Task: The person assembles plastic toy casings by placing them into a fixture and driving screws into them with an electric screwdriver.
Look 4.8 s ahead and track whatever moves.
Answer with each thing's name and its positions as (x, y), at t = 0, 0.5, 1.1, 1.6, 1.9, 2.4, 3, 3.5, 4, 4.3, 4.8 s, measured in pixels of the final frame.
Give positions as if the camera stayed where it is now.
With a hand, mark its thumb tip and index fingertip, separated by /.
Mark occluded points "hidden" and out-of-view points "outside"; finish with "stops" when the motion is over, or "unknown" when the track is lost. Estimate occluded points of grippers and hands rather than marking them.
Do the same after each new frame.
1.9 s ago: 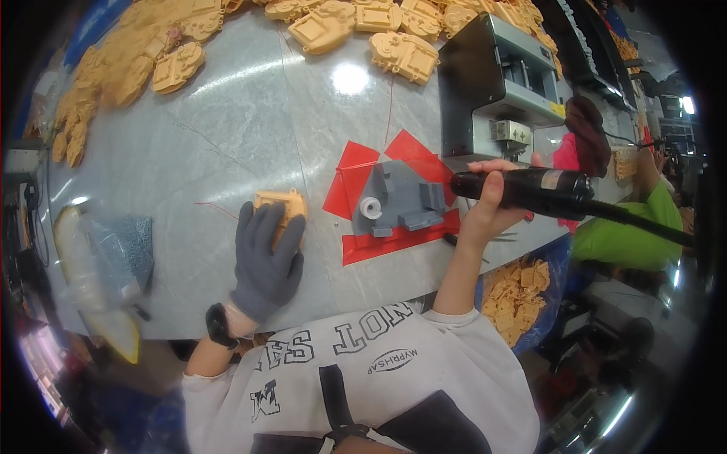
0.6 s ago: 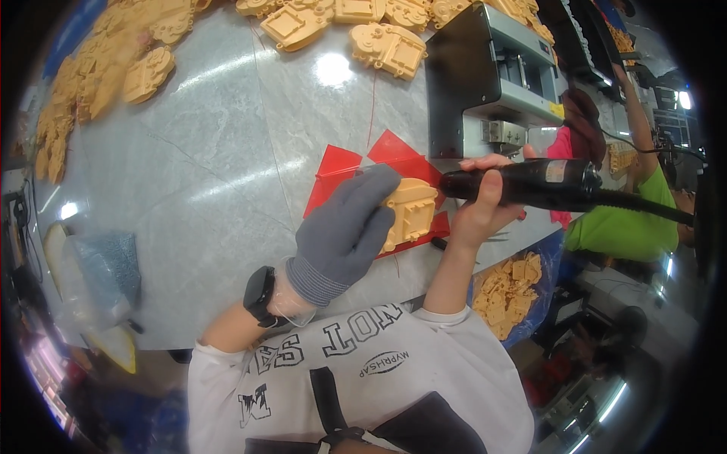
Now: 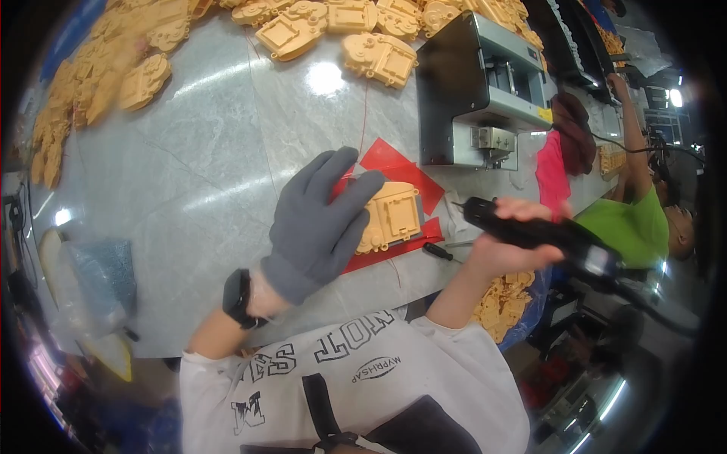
black electric screwdriver: (543, 238) (587, 168) (530, 287) (519, 284) (516, 284) (545, 255) (568, 245) (476, 314) (457, 318) (452, 317) (600, 206)
left hand: (363, 218)/(374, 179) (353, 237)/(341, 188) (343, 246)/(342, 207) (338, 248)/(341, 215) (337, 250)/(345, 222) (336, 248)/(343, 221) (340, 246)/(347, 221) stops
right hand: (562, 269)/(568, 201) (624, 217)/(589, 121) (561, 349)/(550, 229) (542, 348)/(524, 221) (536, 352)/(518, 227) (584, 316)/(566, 207) (601, 302)/(591, 194) (509, 361)/(486, 264) (484, 375)/(442, 272) (476, 363)/(426, 277) (626, 265)/(615, 156)

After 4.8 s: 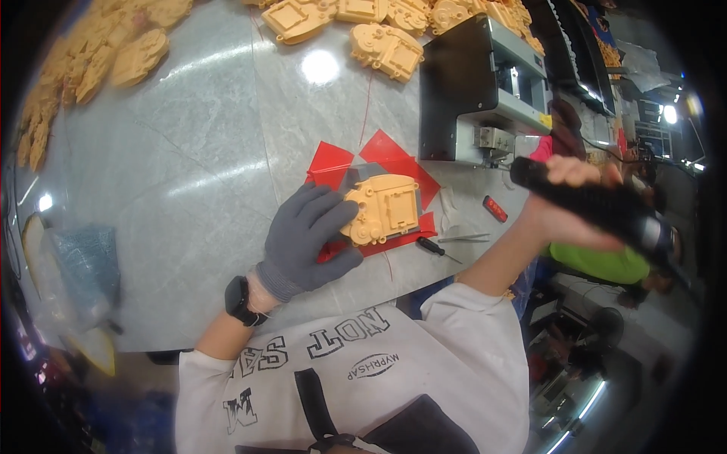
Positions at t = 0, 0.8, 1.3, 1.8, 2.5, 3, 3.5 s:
black electric screwdriver: (591, 207) (515, 226) (498, 198) (495, 173) (548, 256) (530, 244) (528, 238)
tan plastic toy casing: (381, 210) (377, 209) (377, 207) (375, 210) (288, 178) (204, 257) hidden
left hand: (348, 246)/(352, 209) (345, 242)/(346, 212) (340, 249)/(346, 209) (343, 251)/(348, 209) (245, 182)/(280, 165) (170, 275)/(206, 254) (145, 374)/(132, 378)
right hand: (615, 263)/(607, 161) (559, 312)/(524, 128) (518, 303)/(465, 120) (536, 264)/(456, 116) (582, 308)/(578, 216) (573, 289)/(555, 184) (575, 275)/(550, 182)

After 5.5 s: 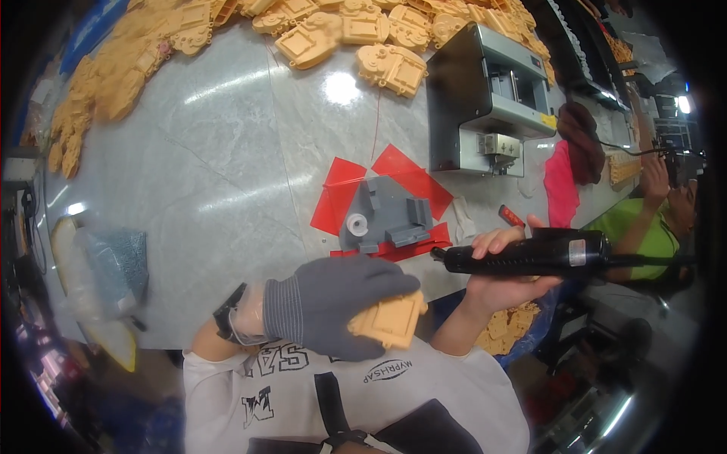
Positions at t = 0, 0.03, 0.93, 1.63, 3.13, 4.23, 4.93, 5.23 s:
black electric screwdriver: (525, 255) (524, 255) (524, 254) (552, 259) (523, 271) (520, 268) stops
tan plastic toy casing: (386, 318) (386, 305) (395, 216) (396, 221) (387, 220) stops
left hand: (373, 336)/(409, 274) (375, 331)/(409, 267) (403, 247)/(416, 191) (417, 261)/(416, 163) (353, 250)/(360, 224) stops
right hand: (563, 285)/(532, 213) (562, 285)/(530, 212) (558, 285)/(527, 213) (587, 295)/(566, 216) (563, 321)/(530, 206) (557, 327)/(527, 204) (556, 326)/(529, 212) (553, 327)/(515, 223)

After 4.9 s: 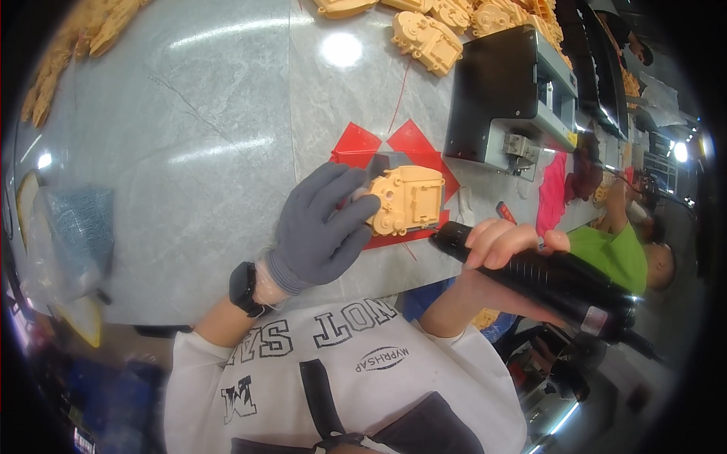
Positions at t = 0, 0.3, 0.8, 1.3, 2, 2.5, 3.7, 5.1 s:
black electric screwdriver: (536, 276) (537, 277) (536, 278) (607, 237) (553, 288) (495, 321) (601, 190) (545, 216)
left hand: (355, 228)/(375, 198) (355, 227)/(375, 199) (353, 225)/(372, 195) (354, 228)/(375, 202) (351, 223)/(368, 192) (353, 218)/(364, 187) (340, 208)/(350, 181) (339, 206)/(349, 178)
right hand: (560, 335)/(563, 229) (558, 336)/(551, 237) (555, 337)/(549, 234) (627, 298)/(637, 212) (580, 355)/(606, 244) (495, 396)/(518, 281) (632, 244)/(619, 165) (590, 288)/(569, 152)

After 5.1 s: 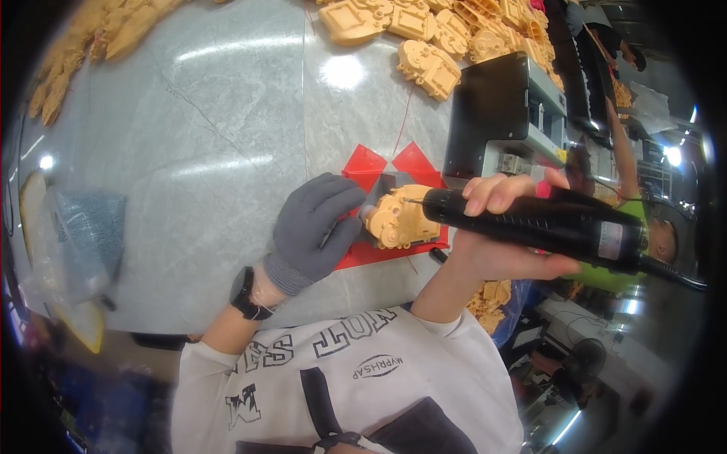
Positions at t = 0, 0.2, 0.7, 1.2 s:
black electric screwdriver: (534, 224) (533, 223) (528, 225) (520, 216)
right hand: (578, 285)/(554, 167) (575, 288)/(551, 167) (554, 307)/(532, 160) (535, 303)/(514, 150)

